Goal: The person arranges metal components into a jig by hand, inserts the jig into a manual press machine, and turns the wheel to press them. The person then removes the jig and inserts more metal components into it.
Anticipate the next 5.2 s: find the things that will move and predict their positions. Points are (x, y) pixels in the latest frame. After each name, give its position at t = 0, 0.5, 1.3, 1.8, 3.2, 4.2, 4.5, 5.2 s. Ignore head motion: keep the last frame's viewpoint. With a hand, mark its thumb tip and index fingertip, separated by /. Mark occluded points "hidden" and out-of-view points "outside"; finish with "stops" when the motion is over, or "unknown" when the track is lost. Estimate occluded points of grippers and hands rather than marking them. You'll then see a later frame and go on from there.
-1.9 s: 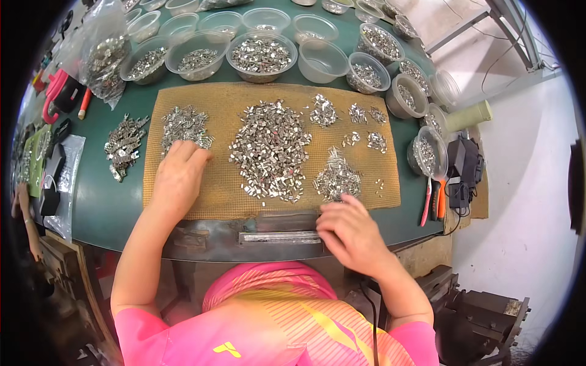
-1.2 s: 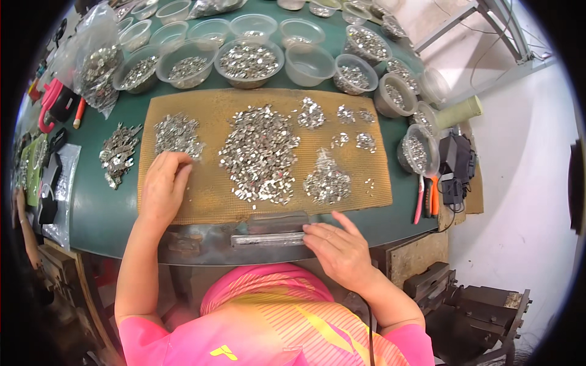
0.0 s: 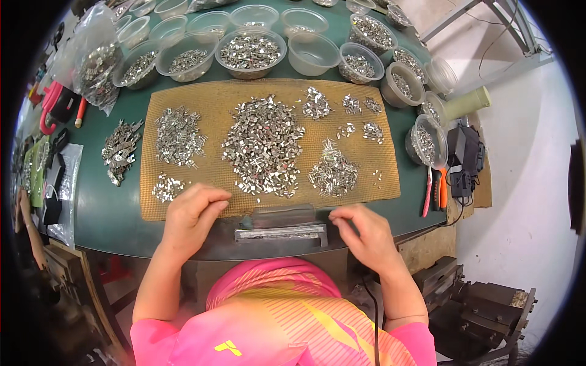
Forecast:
long metal jig: (280, 234) (280, 234) (280, 234) (280, 234) (280, 240) (286, 238) (283, 236) (264, 239)
left hand: (223, 205)/(225, 197) (233, 220)/(229, 214) (243, 220)/(243, 214) (261, 233)/(262, 228) (265, 245)/(267, 237) unknown
right hand: (338, 221)/(337, 215) (313, 236)/(312, 230) (321, 237)/(316, 226) (365, 168)/(367, 162) (307, 236)/(308, 228) (316, 240)/(313, 232) (340, 202)/(346, 196) (344, 205)/(347, 202)

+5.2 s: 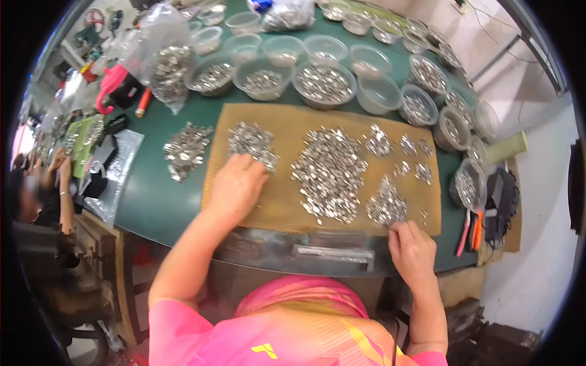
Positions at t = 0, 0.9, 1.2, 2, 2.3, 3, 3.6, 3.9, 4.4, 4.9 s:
long metal jig: (334, 254) (334, 254) (334, 254) (341, 254) (341, 254) (335, 258) (322, 253) stops
left hand: (261, 178)/(259, 175) (266, 209)/(269, 202) (283, 224)/(280, 217) (323, 257)/(326, 252) (323, 259)/(324, 255) (319, 264)/(325, 258) (268, 226)/(268, 214) (254, 194)/(255, 183) (273, 183)/(271, 178) (253, 172)/(251, 166)
right hand: (390, 234)/(393, 232) (349, 257)/(352, 252) (351, 260)/(352, 248) (353, 260)/(353, 251) (354, 258)/(355, 249) (330, 226)/(325, 216) (294, 204)/(277, 185) (291, 170)/(286, 163) (299, 170)/(293, 165) (300, 178)/(301, 173)

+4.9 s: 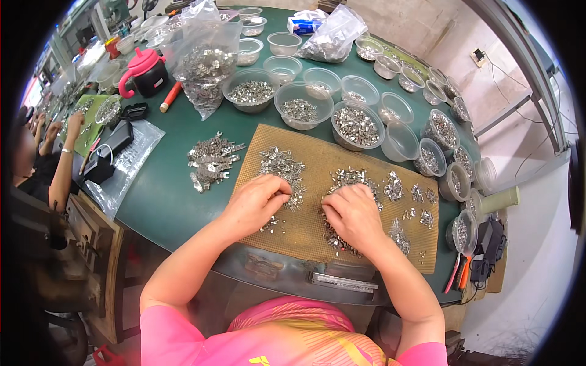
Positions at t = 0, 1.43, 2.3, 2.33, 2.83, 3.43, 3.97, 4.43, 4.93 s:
left hand: (286, 198)/(285, 192) (317, 263)/(324, 253) (278, 214)/(293, 201) (278, 216)/(294, 202) (290, 203)/(291, 197) (290, 200)/(288, 197) (294, 199)/(292, 196) (283, 205)/(280, 201) (281, 232)/(280, 230)
right hand: (327, 210)/(329, 206) (360, 286)/(360, 280) (362, 278)/(363, 273) (363, 278)/(365, 273) unknown

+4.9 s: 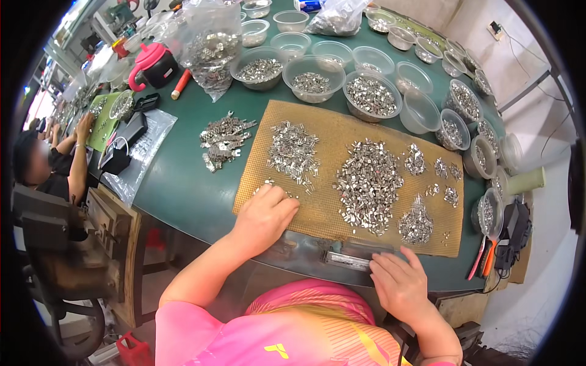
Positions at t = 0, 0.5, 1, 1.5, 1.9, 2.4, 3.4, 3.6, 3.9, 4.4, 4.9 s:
long metal jig: (351, 262) (351, 262) (351, 262) (351, 262) (351, 262) (355, 261) (373, 270) (371, 268) (367, 267) (358, 265) (358, 265)
left hand: (294, 210)/(293, 207) (295, 204)/(296, 196) (313, 201)/(312, 195) (315, 228)/(318, 218) (320, 240)/(322, 232) (340, 254)/(343, 247) (352, 274)/(359, 268) (354, 273)/(360, 266) (349, 271)/(355, 262) (313, 183)/(314, 176) (314, 174)/(314, 166)
right hand: (374, 275)/(374, 262) (319, 194)/(319, 188) (355, 215)/(358, 211) (376, 267)/(376, 261) (371, 269)/(372, 263) (370, 273)/(369, 264) (335, 194)/(330, 186) (317, 179)/(322, 174) (319, 180)/(323, 175) (344, 197)/(346, 194) (371, 268)/(372, 264)

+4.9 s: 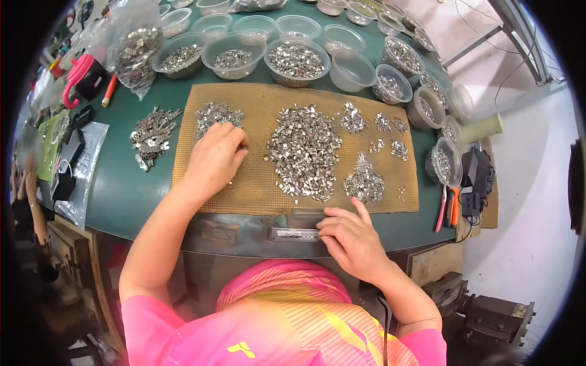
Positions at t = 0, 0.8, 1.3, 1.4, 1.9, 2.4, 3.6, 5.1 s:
long metal jig: (298, 235) (307, 237) (319, 232) (323, 230) (338, 233) (441, 288) (457, 309) (458, 301)
left hand: (243, 152)/(241, 144) (288, 249)/(302, 234) (287, 250)/(302, 234) (285, 250)/(299, 230) (284, 246)/(285, 229) (402, 266)/(415, 254) (416, 317)/(424, 310) (430, 312)/(438, 304)
right hand: (323, 239)/(323, 234) (327, 248)/(320, 233) (337, 254)/(336, 230) (341, 255)/(343, 227) (350, 257)/(356, 228) (403, 307)/(424, 294) (401, 342)/(419, 342) unknown

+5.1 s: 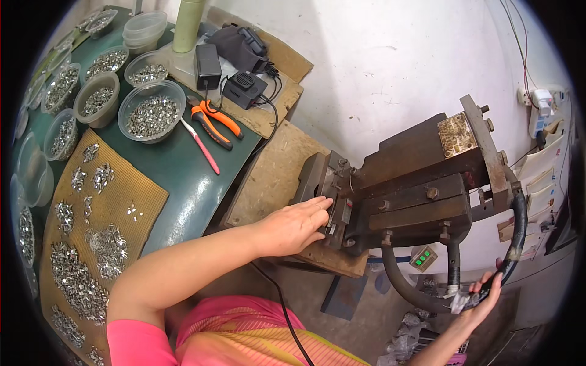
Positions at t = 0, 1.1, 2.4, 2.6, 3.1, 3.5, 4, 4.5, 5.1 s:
long metal jig: (330, 207) (322, 201) (322, 197) (327, 191) (240, 247) outside (139, 285) (142, 310) (141, 318)
press hand wheel: (458, 236) (454, 230) (453, 233) (453, 233) (448, 270) hidden hidden hidden hidden
left hand: (320, 239)/(319, 221) (321, 239)/(325, 198) (325, 241)/(325, 196) (337, 240)/(329, 202) (233, 269)/(216, 260) outside (159, 303)/(146, 304) (151, 323)/(130, 316) outside
right hand: (499, 274)/(497, 263) (470, 282)/(476, 278) (480, 276)/(486, 268) (486, 274)/(489, 265) (415, 270)/(434, 246) (197, 274)/(176, 266) (142, 278)/(129, 274) (156, 301)/(133, 293) (161, 303)/(134, 293)

